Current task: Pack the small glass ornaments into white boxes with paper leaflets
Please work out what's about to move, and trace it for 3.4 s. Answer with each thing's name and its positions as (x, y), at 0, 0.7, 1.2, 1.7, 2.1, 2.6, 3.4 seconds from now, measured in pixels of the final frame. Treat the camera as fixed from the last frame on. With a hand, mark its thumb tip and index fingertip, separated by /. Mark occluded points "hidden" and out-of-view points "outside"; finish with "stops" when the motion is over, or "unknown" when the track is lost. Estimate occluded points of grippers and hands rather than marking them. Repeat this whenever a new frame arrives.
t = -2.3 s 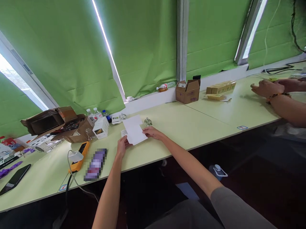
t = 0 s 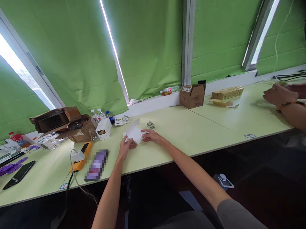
white paper sheet: (134, 132) (140, 134) (138, 134) (138, 134) (137, 134) (138, 134) (140, 134)
left hand: (133, 139)/(131, 136) (133, 141)/(134, 137) (132, 138)/(131, 136) (133, 139)/(133, 139) (132, 139)/(132, 139) (134, 140)/(134, 139) (133, 139)/(135, 141)

